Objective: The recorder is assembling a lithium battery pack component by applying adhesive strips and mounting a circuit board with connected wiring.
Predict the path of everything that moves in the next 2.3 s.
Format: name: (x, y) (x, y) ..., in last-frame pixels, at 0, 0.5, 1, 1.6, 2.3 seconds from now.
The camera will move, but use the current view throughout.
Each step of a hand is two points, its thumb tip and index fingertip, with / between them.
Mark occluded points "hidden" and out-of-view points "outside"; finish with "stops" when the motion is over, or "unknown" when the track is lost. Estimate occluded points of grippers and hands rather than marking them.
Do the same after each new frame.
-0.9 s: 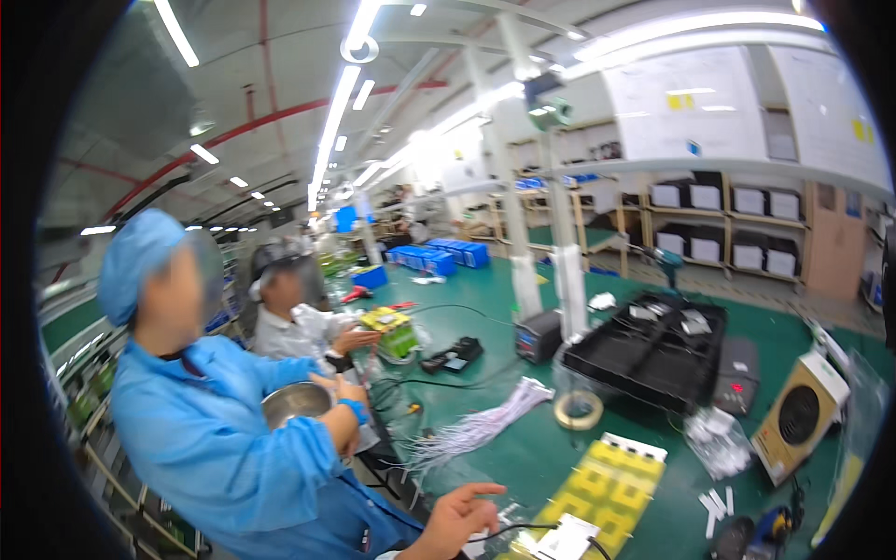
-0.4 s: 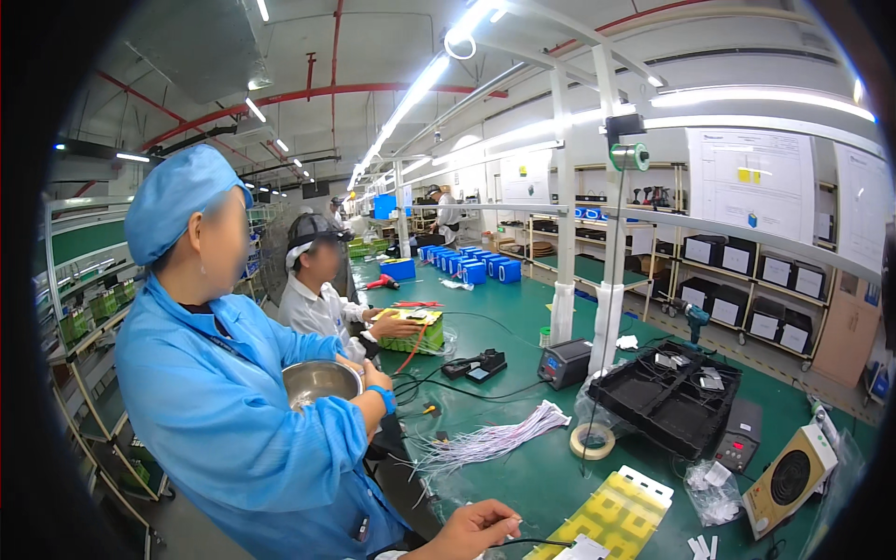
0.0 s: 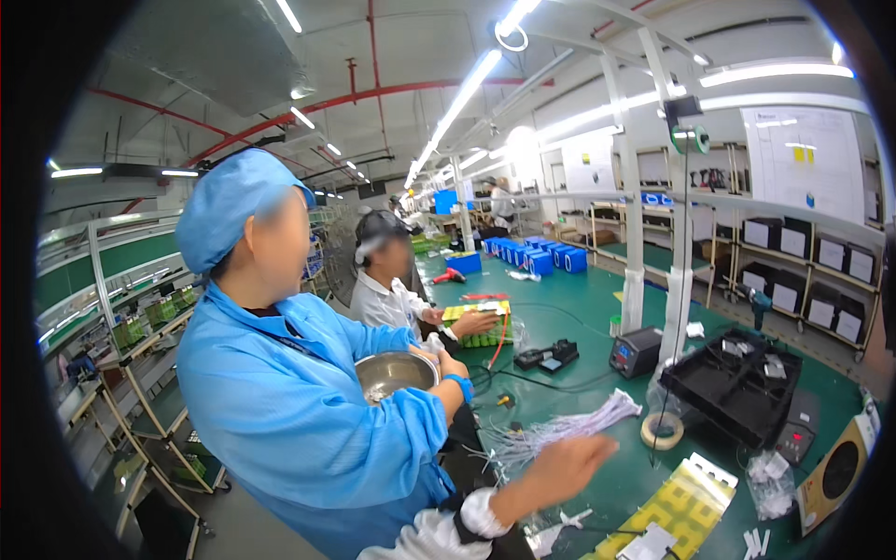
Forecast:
left hand: (608, 451)/(604, 449) (645, 435)/(643, 430) (716, 488)/(707, 477) (702, 498)/(691, 471) (741, 385)/(723, 402)
right hand: outside outside outside/(635, 548) (559, 487)/(585, 493) (550, 510)/(565, 512)

